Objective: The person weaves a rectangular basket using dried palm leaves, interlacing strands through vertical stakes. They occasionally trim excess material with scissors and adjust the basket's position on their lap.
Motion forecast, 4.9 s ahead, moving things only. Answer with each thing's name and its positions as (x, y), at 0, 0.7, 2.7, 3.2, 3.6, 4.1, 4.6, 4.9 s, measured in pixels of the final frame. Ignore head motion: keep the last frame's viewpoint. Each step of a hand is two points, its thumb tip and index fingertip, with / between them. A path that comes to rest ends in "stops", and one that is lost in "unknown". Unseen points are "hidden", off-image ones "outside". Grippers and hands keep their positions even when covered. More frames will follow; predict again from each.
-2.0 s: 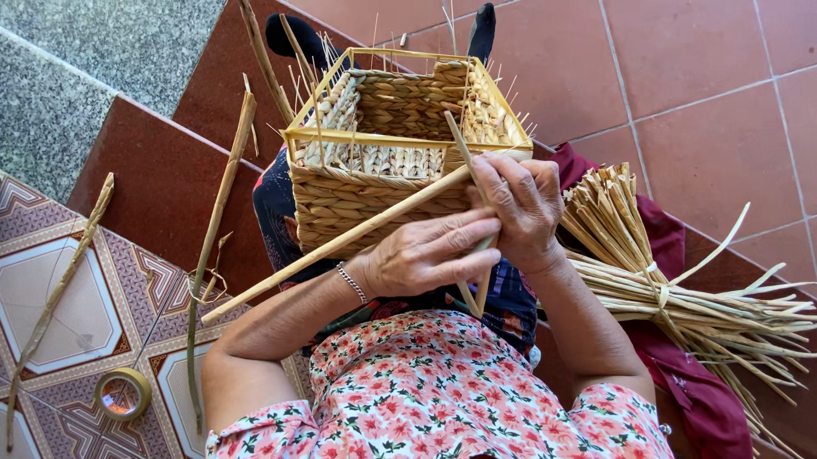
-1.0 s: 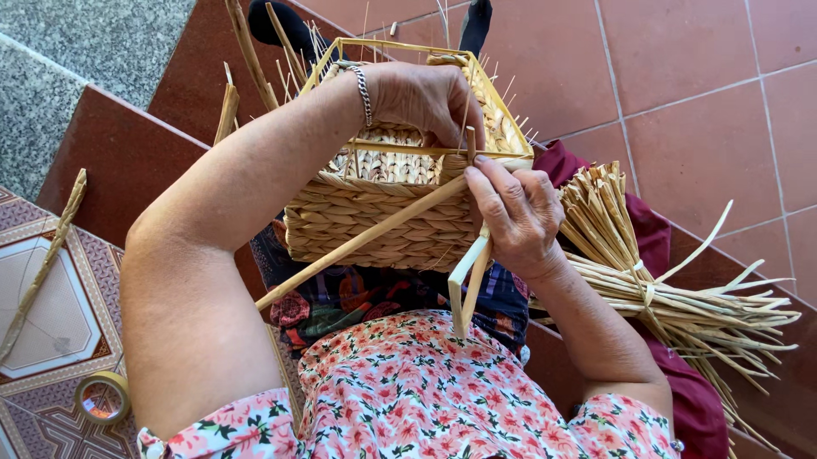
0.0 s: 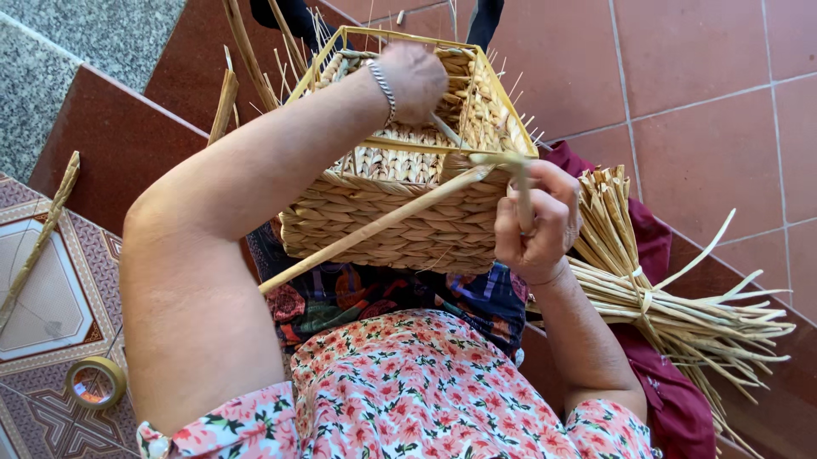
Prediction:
rectangular woven basket: (402, 159) (407, 143) hidden (398, 173) (399, 164) (390, 166) (375, 169) (391, 159)
black scissors: hidden hidden (579, 395) (599, 417) (672, 412) (527, 201) (507, 183) (515, 182)
dried palm leaf strand: (514, 172) (491, 150) hidden hidden (415, 113) (309, 56) stops
left hand: (429, 108)/(412, 94) (461, 122)/(462, 125) unknown
right hand: (502, 191)/(518, 190) (489, 177)/(509, 189) (576, 352)/(583, 369) (618, 399)/(600, 402) (659, 413)/(665, 394) (538, 240)/(562, 193) (536, 222)/(540, 165) (554, 209)/(557, 164)

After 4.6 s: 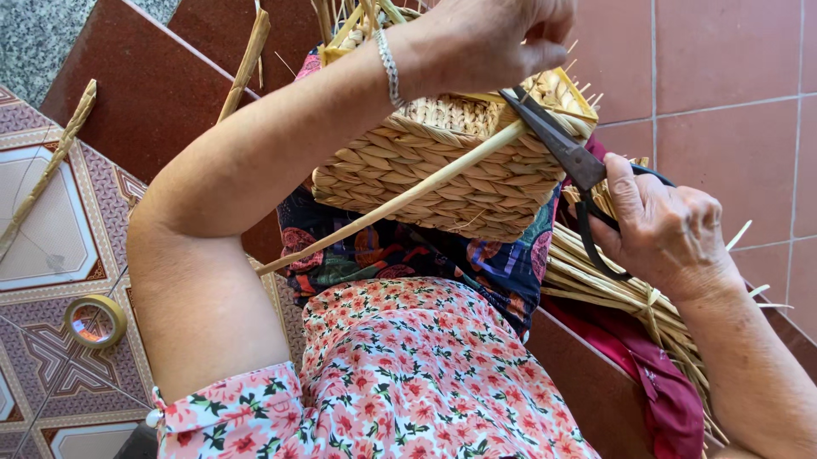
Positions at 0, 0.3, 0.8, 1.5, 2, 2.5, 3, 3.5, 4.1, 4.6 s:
rectangular woven basket: (440, 140) (452, 135) (438, 143) (455, 134) (458, 130) (476, 127) (455, 117) (457, 126) (457, 135) (457, 136)
black scissors: (581, 168) (586, 169) (563, 156) (647, 346) (581, 443) (589, 445) hidden hidden hidden hidden
dried palm leaf strand: (389, 13) (389, 13) (389, 13) (498, 107) (383, 53) (514, 132) (617, 272) (577, 201) (564, 226) (517, 198)
dried palm leaf strand: (396, 204) (396, 204) (396, 204) (396, 204) (396, 204) (396, 204) (478, 150) (489, 127) (319, 132) (310, 180)
left hand: (558, 58)/(539, 55) (556, 52)/(542, 47) (554, 84)/(552, 81) (492, 96)/(470, 96) (468, 94)/(463, 89) (496, 140)/(477, 143) (520, 242)/(509, 207) (484, 132)/(462, 125) (466, 132)/(459, 129) (471, 159)/(470, 154)
right hand: (594, 215)/(612, 155) (612, 204)/(625, 157) (554, 196)/(587, 138) (625, 341)/(651, 347) (605, 414)/(612, 421) (659, 278)/(652, 274) (541, 135)/(545, 136) (553, 127)/(581, 147) (540, 178)/(566, 194) (510, 215)/(527, 221)

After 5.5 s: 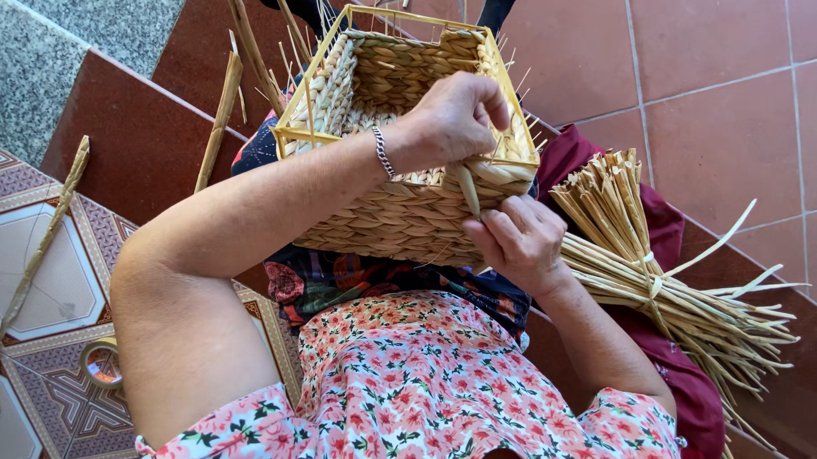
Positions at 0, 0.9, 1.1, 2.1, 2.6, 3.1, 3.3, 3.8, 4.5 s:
dried palm leaf strand: (472, 204) (504, 227) (504, 227) (504, 227) (504, 227) (474, 200) (470, 201) (473, 223) (479, 269)
dried palm leaf strand: (492, 134) (463, 117) (482, 117) (445, 54) (564, 31) (423, 95) (401, 128) (410, 170) (418, 177)
left hand: (490, 132)/(497, 123) (458, 117)/(469, 113) (467, 127)/(473, 113) (444, 132)/(463, 72) (560, 61)/(554, 1) (515, 27)/(510, 22) (466, 108)/(476, 109) (481, 164)/(478, 166) (481, 170)/(479, 171)
right hand: (467, 224)/(491, 222) (483, 121)/(473, 121) (477, 141)/(470, 127) (490, 140)/(473, 136) (497, 133)/(485, 122) (475, 196)/(483, 164) (472, 196)/(480, 167) (471, 194)/(477, 174) (471, 193)/(480, 183)

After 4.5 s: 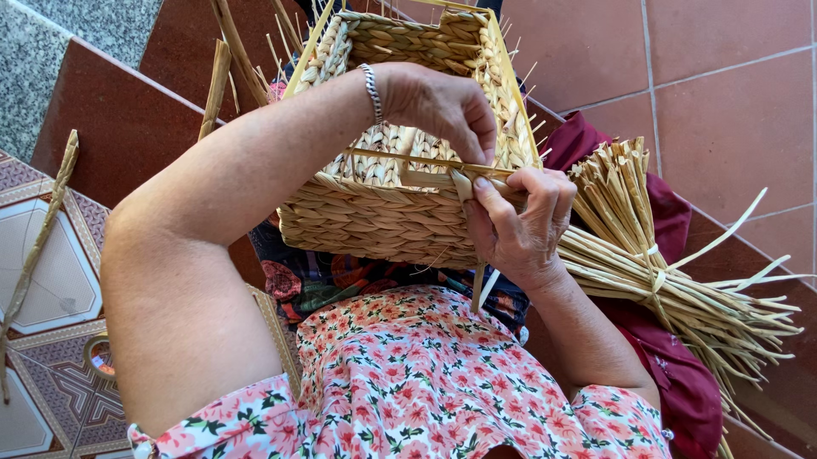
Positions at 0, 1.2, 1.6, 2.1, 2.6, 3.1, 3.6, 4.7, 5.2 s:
rectangular woven basket: (406, 140) (404, 138) (397, 138) (391, 135) (405, 137) (390, 138) (404, 134) (414, 124) (389, 156)
dried palm leaf strand: (479, 274) (487, 270) (484, 264) (471, 267) (483, 272) (471, 217) (545, 169) (515, 202) (521, 219)
dried palm leaf strand: (415, 176) (512, 192) (518, 198) (555, 265) (555, 210) (569, 226) (557, 227) (541, 277) (496, 234)
left hand: (481, 168)/(479, 168) (490, 176)/(517, 122) (474, 176)/(453, 118) (460, 160)/(455, 140) (442, 175)/(479, 146) (464, 158)/(482, 157) (505, 167)/(499, 128) (499, 160)/(472, 152) (471, 160)/(463, 157)
right hand: (471, 193)/(480, 184) (503, 182)/(510, 183) (590, 211)/(579, 228) (748, 361)/(736, 360) (626, 189)/(626, 194) (473, 228)/(482, 218) (534, 160)/(545, 159) (509, 203)/(518, 221) (517, 274)/(527, 259)

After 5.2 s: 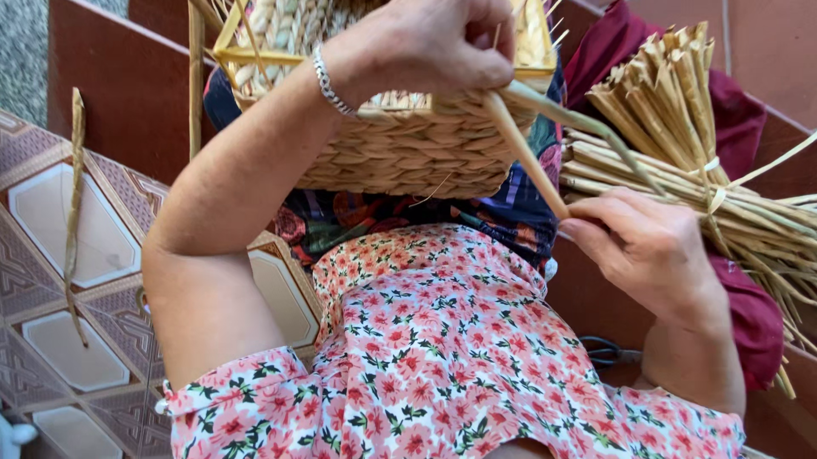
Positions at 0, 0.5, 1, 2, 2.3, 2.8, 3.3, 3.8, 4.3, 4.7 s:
rectangular woven basket: (396, 77) (390, 96) (384, 116) (396, 61) (401, 59) (412, 59) (413, 54) (411, 54) (416, 51) (409, 50)
dried palm leaf strand: (536, 172) (595, 135) (532, 181) (542, 179) (518, 85) (471, 62) (490, 128) (495, 128) (498, 121) (495, 121)
right hand: (562, 223)/(576, 203) (620, 128)/(645, 116) (495, 95)/(513, 84) (502, 145)/(538, 136) (515, 139)/(525, 129) (572, 118)/(579, 97) (552, 124)/(556, 110) (553, 127)/(558, 115) (554, 128)/(557, 117) (550, 124)/(554, 110)

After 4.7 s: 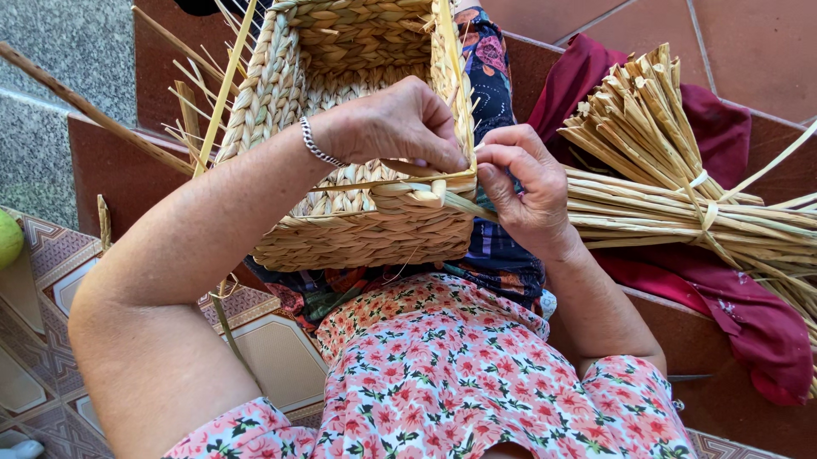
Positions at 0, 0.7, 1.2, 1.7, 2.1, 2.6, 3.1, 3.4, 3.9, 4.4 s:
rectangular woven basket: (351, 134) (339, 126) (343, 128) (342, 131) (338, 131) (334, 130) (335, 137) (416, 60) (428, 90) (395, 116)
dried palm leaf strand: (475, 210) (475, 210) (475, 210) (475, 210) (475, 210) (481, 130) (441, 55) outside (357, 81) (309, 122)
dried palm leaf strand: (434, 172) (521, 121) (548, 121) (566, 181) (562, 125) (509, 163) (448, 119) (349, 129) (342, 155) (334, 175)
left hand: (460, 166)/(445, 164) (430, 175)/(433, 115) (429, 189)/(427, 172) (428, 183)/(422, 170) (458, 150)/(453, 119) (468, 145)/(439, 153) (269, 63)/(272, 92) (202, 65)/(209, 81) (269, 90)/(266, 93) (276, 119)/(262, 101)
right hand: (476, 167)/(477, 156) (620, 104)/(599, 110) (688, 26)/(652, 58) (718, 137)/(682, 153) (500, 188)/(528, 154) (485, 113)/(484, 121) (577, 20)/(567, 10) outside (559, 70)/(593, 41) (311, 98)/(319, 90)

